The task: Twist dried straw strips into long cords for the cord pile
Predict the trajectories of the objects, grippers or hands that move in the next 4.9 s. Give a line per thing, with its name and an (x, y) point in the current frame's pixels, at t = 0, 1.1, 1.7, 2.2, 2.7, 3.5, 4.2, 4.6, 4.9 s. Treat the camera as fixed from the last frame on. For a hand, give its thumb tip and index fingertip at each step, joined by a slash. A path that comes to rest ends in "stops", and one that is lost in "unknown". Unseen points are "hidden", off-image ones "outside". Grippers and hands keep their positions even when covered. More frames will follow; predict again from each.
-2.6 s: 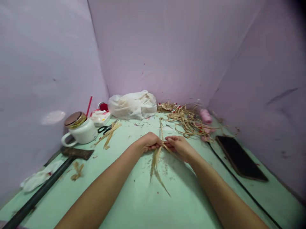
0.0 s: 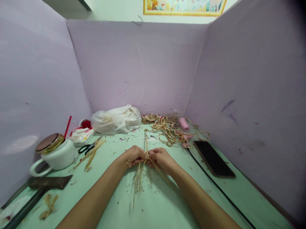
dried straw strip: hidden hidden hidden hidden hidden (91, 155) (99, 144) (131, 165) (129, 169)
left hand: (147, 158)/(144, 159) (143, 154)/(141, 158) (147, 161)/(146, 162) (147, 162)/(144, 163) (147, 162)/(146, 163) (97, 146)/(99, 144) (111, 138)/(109, 141) (133, 163)/(138, 163) (139, 167)/(142, 164)
right hand: (149, 153)/(148, 155) (148, 159)/(149, 160) (151, 161)/(151, 162) (149, 164)/(150, 167) (149, 160)/(150, 162) stops

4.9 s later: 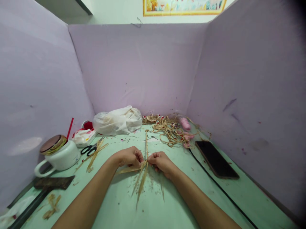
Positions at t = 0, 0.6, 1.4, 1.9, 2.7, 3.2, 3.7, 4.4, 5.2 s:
dried straw strip: (130, 170) (138, 190) (138, 188) (152, 186) (166, 182) (170, 178) (167, 182) (167, 178) (162, 190)
left hand: (139, 167)/(143, 165) (145, 165)/(144, 165) (146, 163)/(145, 165) (148, 163)/(147, 165) (149, 164)/(148, 164) (150, 161)/(148, 162) (149, 163)/(147, 162) (150, 162)/(147, 164) (151, 164)/(150, 165)
right hand: (149, 161)/(149, 162) (148, 161)/(149, 163) (148, 160)/(149, 163) (149, 160)/(150, 161) (150, 162)/(152, 164) (152, 161)/(152, 163) (155, 163)/(155, 166) (155, 157)/(156, 162) (157, 178)/(160, 181)

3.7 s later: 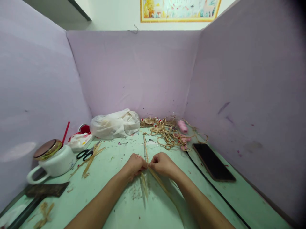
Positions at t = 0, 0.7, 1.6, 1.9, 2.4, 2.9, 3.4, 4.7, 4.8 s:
dried straw strip: (164, 187) (164, 182) (158, 195) (164, 191) (163, 186) (167, 189) (162, 189) (151, 192) (152, 190)
right hand: (151, 167)/(152, 170) (152, 161)/(152, 165) (153, 183)/(157, 185) (154, 162)/(155, 160) (147, 168)/(149, 167) (152, 180)/(154, 175) (151, 182)/(152, 176) (146, 161)/(149, 169) (147, 165)/(148, 168)

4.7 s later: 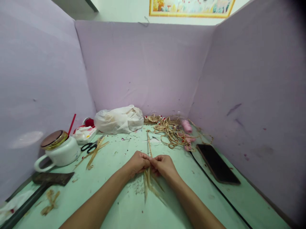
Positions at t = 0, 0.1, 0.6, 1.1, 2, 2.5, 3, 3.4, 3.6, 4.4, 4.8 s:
dried straw strip: (154, 188) (155, 186) (162, 167) (175, 177) (162, 174) (163, 176) (163, 178) hidden hidden hidden hidden
right hand: (150, 158)/(152, 165) (151, 162)/(152, 165) (156, 162)/(154, 162) (168, 160)/(170, 162) (153, 163)/(153, 160) (154, 164)/(151, 164) (155, 163)/(154, 164) (155, 169)/(152, 174) (152, 171)/(150, 175) (152, 165)/(150, 168) (152, 162)/(149, 166)

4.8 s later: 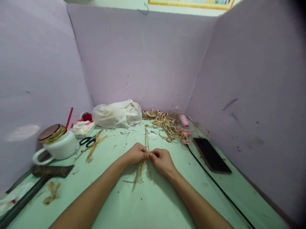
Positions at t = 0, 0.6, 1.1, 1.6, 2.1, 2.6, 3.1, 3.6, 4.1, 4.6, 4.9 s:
left hand: (148, 157)/(144, 158) (145, 160)/(144, 162) (149, 151)/(147, 154) (148, 157)/(145, 157) (149, 158)/(147, 157) (148, 157)/(145, 158) (145, 159)/(144, 161) (151, 168)/(151, 172) (149, 159)/(147, 161) (149, 160)/(148, 162) (150, 159)/(146, 160)
right hand: (150, 154)/(148, 158) (149, 156)/(149, 158) (150, 154)/(153, 157) (152, 155)/(150, 159) (151, 164)/(149, 169) (149, 157)/(149, 159) (150, 158)/(150, 160) (150, 157)/(151, 159) (150, 157)/(149, 160) (152, 163)/(150, 167) (151, 155)/(152, 161)

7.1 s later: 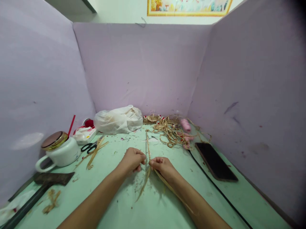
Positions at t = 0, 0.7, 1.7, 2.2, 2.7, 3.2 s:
dried straw strip: hidden hidden hidden (93, 153) (87, 157) (139, 170)
left hand: (148, 160)/(148, 165) (150, 170)/(148, 169) (150, 169)/(148, 170) (110, 142)/(111, 142) (103, 146)/(105, 146) (146, 164)/(144, 164)
right hand: (149, 163)/(152, 167) (154, 168)/(154, 171) (151, 168)/(154, 169) stops

